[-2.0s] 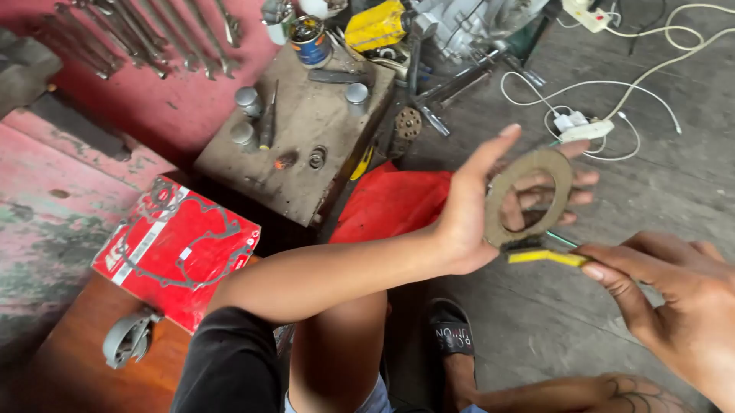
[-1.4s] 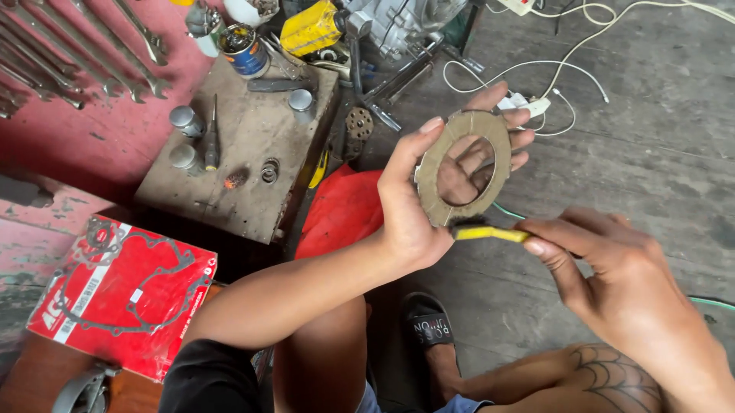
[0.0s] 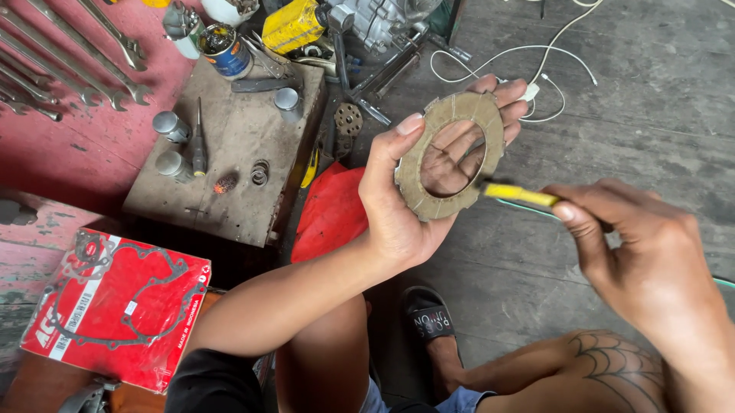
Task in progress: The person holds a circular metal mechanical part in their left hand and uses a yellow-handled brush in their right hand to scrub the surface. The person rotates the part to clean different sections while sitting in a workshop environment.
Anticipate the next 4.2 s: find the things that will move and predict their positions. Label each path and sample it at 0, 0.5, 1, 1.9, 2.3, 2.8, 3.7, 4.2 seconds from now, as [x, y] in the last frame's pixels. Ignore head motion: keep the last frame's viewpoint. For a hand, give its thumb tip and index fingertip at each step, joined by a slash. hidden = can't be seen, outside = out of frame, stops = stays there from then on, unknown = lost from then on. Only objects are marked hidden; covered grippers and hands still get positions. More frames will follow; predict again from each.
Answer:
brown ring-shaped clutch plate: [451, 157] [449, 158] [445, 157] [488, 203] [483, 198] [482, 196] [451, 175] [444, 168]
yellow-handled brush: [527, 196] [520, 202] [507, 211] [543, 177] [528, 187] [503, 213] [524, 198] [517, 198]
left hand: [416, 121]/[495, 84] [414, 126]/[493, 82] [408, 129]/[486, 81] [465, 154]/[533, 126] [441, 149]/[535, 135] [443, 139]/[526, 122] [420, 126]/[488, 98] [411, 125]/[476, 86]
right hand: [558, 211]/[547, 191] [552, 224]/[540, 200] [538, 234]/[522, 208] [577, 188]/[561, 177] [555, 209]/[543, 191] [533, 229]/[517, 207] [557, 220]/[549, 198] [546, 217]/[535, 201]

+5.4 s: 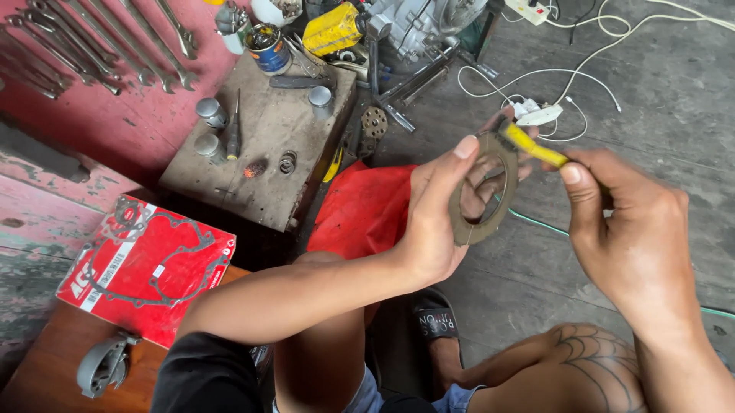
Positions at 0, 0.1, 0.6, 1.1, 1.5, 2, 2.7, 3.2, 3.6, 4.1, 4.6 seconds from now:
brown ring-shaped clutch plate: [483, 187] [485, 192] [421, 173] [384, 208] [300, 201] [217, 183] [45, 321] [45, 372] outside outside outside
yellow-handled brush: [542, 153] [540, 157] [474, 238] [464, 238] [394, 239] [310, 193] [127, 339] [160, 270] [96, 322] outside [29, 404]
left hand: [473, 144]/[516, 121] [472, 150]/[518, 132] [383, 133]/[430, 84] [341, 183]/[383, 99] [233, 180]/[280, 97] [132, 158]/[162, 87] outside outside outside/[9, 398] outside outside
right hand: [570, 169]/[558, 163] [572, 176]/[555, 176] [508, 258]/[496, 244] [504, 257]/[493, 238] [432, 244]/[416, 232] [347, 192]/[332, 189] [163, 343]/[158, 338] [187, 276]/[192, 274] unknown

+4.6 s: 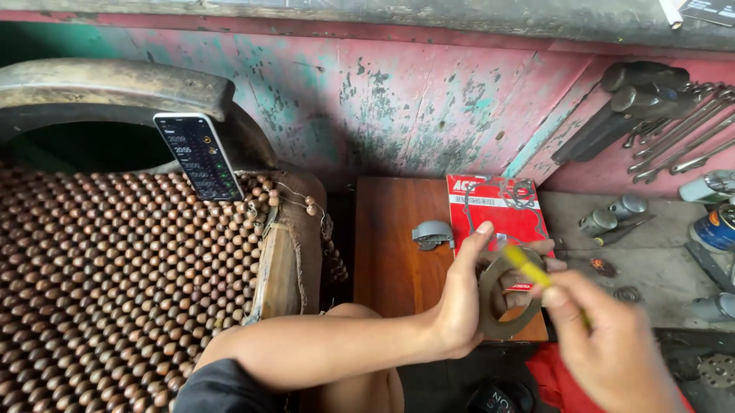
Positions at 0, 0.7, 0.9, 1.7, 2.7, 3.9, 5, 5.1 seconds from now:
brown ring-shaped clutch plate: [511, 293] [506, 281] stops
yellow-handled brush: [535, 273] [510, 284] [531, 274] [549, 264] [510, 287] [531, 268] [538, 267] [521, 276]
left hand: [486, 225]/[553, 244] [504, 232]/[550, 233] [502, 226]/[548, 229] [509, 235]/[553, 239] [505, 236]/[551, 236] [499, 242]/[545, 242] [500, 235]/[549, 236] [497, 234]/[548, 234]
right hand: [552, 296]/[534, 294] [531, 311]/[522, 303] [550, 298]/[539, 294] [571, 288]/[554, 287] [538, 317]/[530, 301] [550, 290]/[544, 300] [549, 299]/[533, 299] [541, 303]/[528, 299]

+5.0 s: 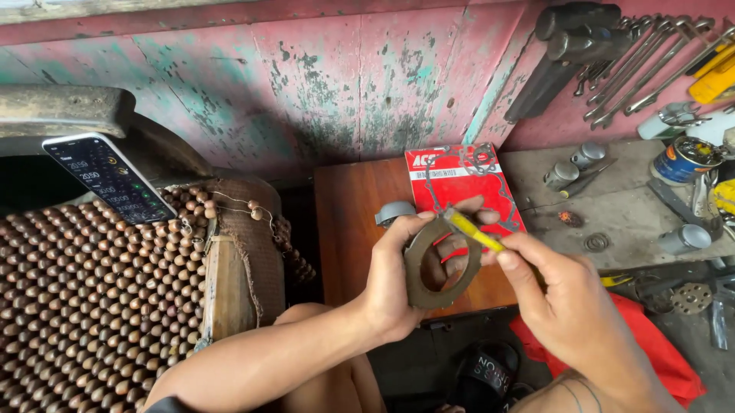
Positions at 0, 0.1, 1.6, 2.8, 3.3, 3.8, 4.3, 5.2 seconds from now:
brown ring-shaped clutch plate: [443, 262] [442, 261] [458, 253] [446, 255] [446, 267] [472, 285] [487, 278] [450, 273]
yellow-handled brush: [480, 236] [464, 249] [470, 258] [463, 255] [449, 272] [490, 258] [517, 249] [472, 241]
left hand: [428, 213]/[483, 203] [426, 212]/[482, 201] [440, 207]/[495, 196] [431, 211]/[488, 198] [434, 220]/[489, 209] [465, 238]/[510, 239] [461, 202]/[535, 233] [420, 200]/[492, 223]
right hand: [493, 268]/[480, 270] [485, 274]/[475, 271] [492, 280]/[482, 285] [488, 281]/[479, 278] [474, 291]/[465, 293] [512, 284]/[502, 272] [540, 274]/[530, 279] [496, 268]/[494, 277]

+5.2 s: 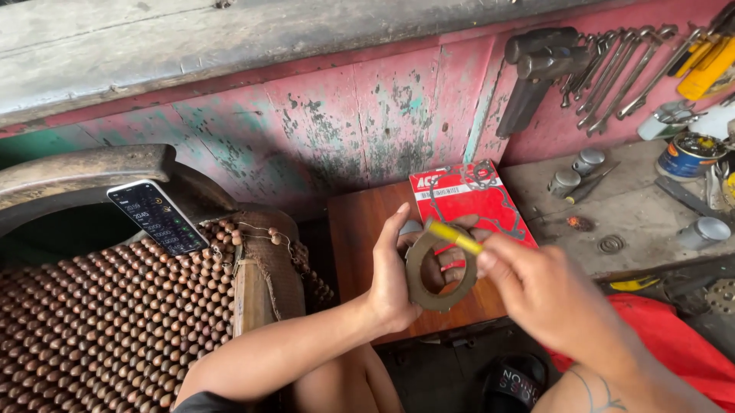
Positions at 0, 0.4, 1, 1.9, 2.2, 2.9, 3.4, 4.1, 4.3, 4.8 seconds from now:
brown ring-shaped clutch plate: [441, 267] [436, 262] [439, 257] [437, 261] [435, 261] [438, 260] [437, 260] [415, 238] [414, 238] [429, 250]
yellow-handled brush: [461, 240] [443, 267] [454, 253] [460, 233] [456, 245] [459, 246] [448, 263] [451, 279] [463, 255] [467, 227]
left hand: [409, 206]/[474, 221] [405, 203]/[474, 217] [406, 199]/[472, 208] [404, 199]/[466, 213] [403, 199]/[468, 213] [404, 198]/[472, 213] [406, 199]/[474, 214] [389, 197]/[432, 184] [387, 198]/[430, 182] [403, 203]/[446, 200]
right hand: [483, 260]/[485, 270] [467, 276]/[466, 280] [481, 275]/[473, 251] [484, 252]/[488, 259] [477, 266]/[481, 269] [481, 264]/[475, 254] [472, 278]/[470, 277] [474, 295]/[471, 295] [484, 275]/[492, 288] [484, 242]/[488, 261]

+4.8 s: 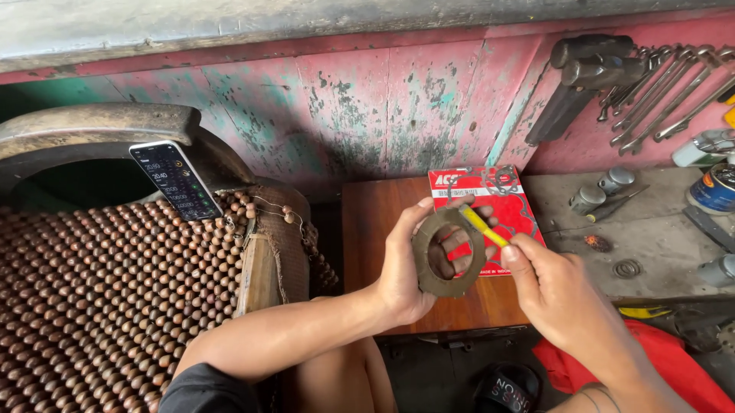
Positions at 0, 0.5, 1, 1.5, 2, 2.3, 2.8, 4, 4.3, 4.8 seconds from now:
brown ring-shaped clutch plate: [449, 251] [433, 238] [447, 254] [431, 238] [452, 263] [440, 251] [429, 238] [450, 260] stops
yellow-handled brush: [489, 233] [449, 276] [488, 229] [472, 263] [449, 260] [485, 240] [460, 270] [450, 266] [454, 263] [450, 256]
left hand: [429, 199]/[473, 202] [408, 190]/[453, 184] [423, 197]/[478, 226] [399, 189]/[454, 197] [430, 197]/[492, 216] [415, 192]/[466, 203] [389, 190]/[444, 189] [426, 193]/[491, 220] [428, 194]/[495, 224] [423, 194]/[489, 223]
right hand: [506, 250]/[506, 270] [470, 296]/[473, 303] [505, 251]/[513, 275] [493, 283]/[498, 290] [473, 280]/[478, 288] [505, 262]/[518, 281] [479, 290]/[482, 299] [475, 280]/[483, 291] [473, 283]/[479, 295] [469, 279]/[474, 287]

